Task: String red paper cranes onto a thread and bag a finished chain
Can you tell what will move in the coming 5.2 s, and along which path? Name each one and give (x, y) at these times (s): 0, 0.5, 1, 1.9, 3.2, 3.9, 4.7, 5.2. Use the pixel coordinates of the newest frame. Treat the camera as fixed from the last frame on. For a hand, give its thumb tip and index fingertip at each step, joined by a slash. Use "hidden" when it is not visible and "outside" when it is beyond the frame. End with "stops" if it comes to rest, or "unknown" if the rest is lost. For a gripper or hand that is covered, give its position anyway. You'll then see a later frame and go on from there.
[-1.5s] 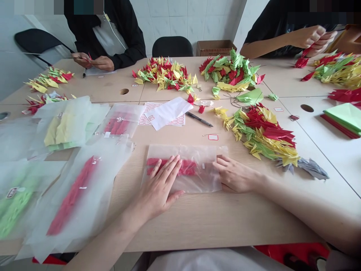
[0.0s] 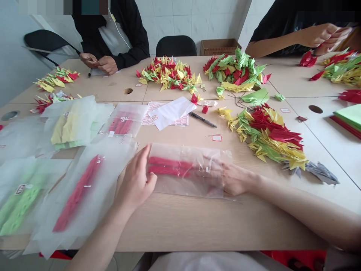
translucent plastic bag with red crane chain: (185, 170) (182, 171) (182, 170) (179, 168) (179, 169) (166, 164) (99, 160) (99, 160)
left hand: (152, 170)/(150, 145) (141, 163)/(145, 150) (144, 166)/(147, 150) (178, 177)/(176, 153) (152, 150)/(149, 139) (142, 160)/(143, 156) unknown
right hand: (209, 193)/(195, 183) (208, 193)/(188, 182) (213, 192)/(189, 186) (202, 185)/(183, 173) (189, 213)/(182, 171) (194, 207)/(183, 180) (194, 203)/(184, 190) (293, 114)/(285, 116)

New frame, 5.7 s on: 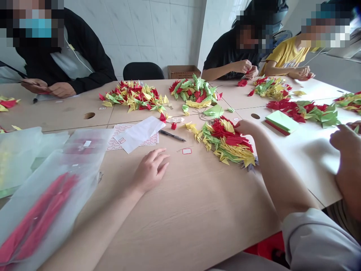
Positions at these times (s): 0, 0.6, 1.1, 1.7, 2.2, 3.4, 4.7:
string of red paper cranes: (234, 124) (233, 103) (223, 136) (217, 135) (216, 135) (216, 121) (147, 169)
left hand: (167, 163)/(170, 158) (167, 163)/(172, 158) (170, 164)/(173, 160) (170, 164)/(174, 160) (170, 164)/(174, 160) (170, 164)/(175, 159) (149, 150)/(148, 158)

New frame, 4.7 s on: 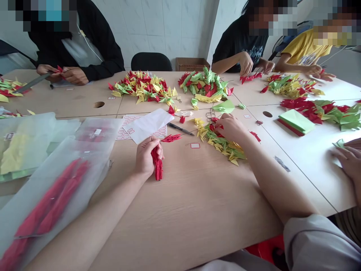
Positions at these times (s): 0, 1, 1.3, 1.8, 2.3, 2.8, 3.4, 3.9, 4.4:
string of red paper cranes: (157, 160) (160, 157) (161, 156) (210, 130) (197, 129) (161, 149) (167, 151) (171, 154) (165, 155)
left hand: (160, 141)/(158, 148) (194, 147)/(195, 137) (219, 149)/(220, 137) (209, 134)/(212, 146) (195, 129)/(197, 136) (166, 153)/(168, 139) (168, 153)/(169, 147) (173, 157)/(172, 154) (163, 162)/(161, 152)
right hand: (217, 128)/(216, 128) (225, 131)/(225, 134) (227, 129)/(224, 132) (235, 116)/(236, 120) (211, 137)/(210, 139) (190, 147)/(189, 146) (188, 147)/(183, 146) (194, 151)/(193, 153) (177, 152)/(170, 151)

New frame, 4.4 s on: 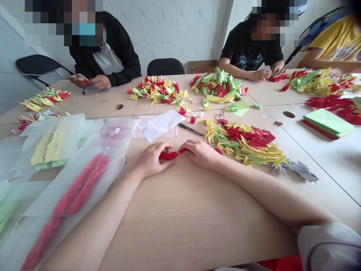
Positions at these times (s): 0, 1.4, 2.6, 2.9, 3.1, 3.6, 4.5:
string of red paper cranes: (175, 154) (180, 149) (183, 145) (175, 143) (174, 140) (180, 148) (171, 146)
left hand: (173, 161)/(171, 150) (174, 152)/(174, 146) (168, 142)/(168, 148) (156, 137)/(156, 142) (150, 137)/(152, 144) (181, 153)/(181, 147) (167, 145)/(171, 146)
right hand: (187, 151)/(180, 149) (189, 148)/(184, 143) (187, 148)/(182, 144) (186, 147)/(185, 145) (191, 140)/(188, 137) (188, 143)/(187, 144) (190, 148)/(182, 139)

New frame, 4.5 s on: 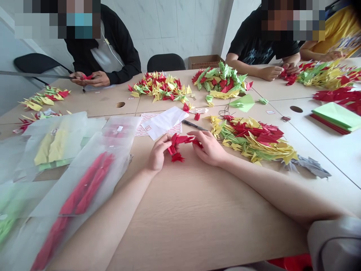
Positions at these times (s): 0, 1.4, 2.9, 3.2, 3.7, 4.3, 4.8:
string of red paper cranes: (177, 143) (170, 134) (174, 142) (173, 141) (174, 144) (181, 151) (181, 146)
left hand: (173, 143)/(176, 144) (158, 134)/(159, 129) (151, 132)/(157, 129) (159, 134)/(163, 133) (163, 136)/(167, 136) (177, 151)/(181, 143) (176, 148)/(178, 137)
right hand: (196, 145)/(188, 136) (210, 139)/(210, 143) (211, 138)/(208, 141) (193, 139)/(191, 132) (193, 143)/(187, 139) (187, 152)/(184, 141) (196, 143)/(193, 144)

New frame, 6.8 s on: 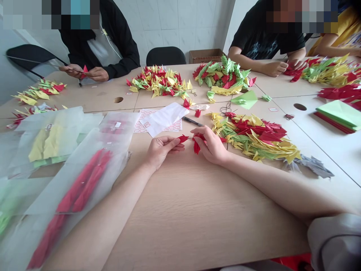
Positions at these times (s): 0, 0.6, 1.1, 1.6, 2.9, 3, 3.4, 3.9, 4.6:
string of red paper cranes: (191, 142) (185, 134) (188, 143) (189, 149) (189, 149) (189, 148) (190, 148) (190, 148) (191, 145)
left hand: (181, 140)/(181, 141) (164, 129)/(163, 132) (183, 143)/(183, 141) (185, 145)/(183, 145) (191, 154)/(188, 144) (189, 153)/(188, 143) (190, 152)/(189, 144) (187, 155)/(190, 141) (189, 151)/(188, 140)
right hand: (198, 138)/(192, 134) (202, 132)/(196, 130) (194, 143)/(192, 143) (191, 151)/(191, 148) (190, 148)/(186, 149) (192, 146)/(187, 147) (191, 148)/(187, 149) (191, 148)/(186, 147) (194, 142)/(190, 143)

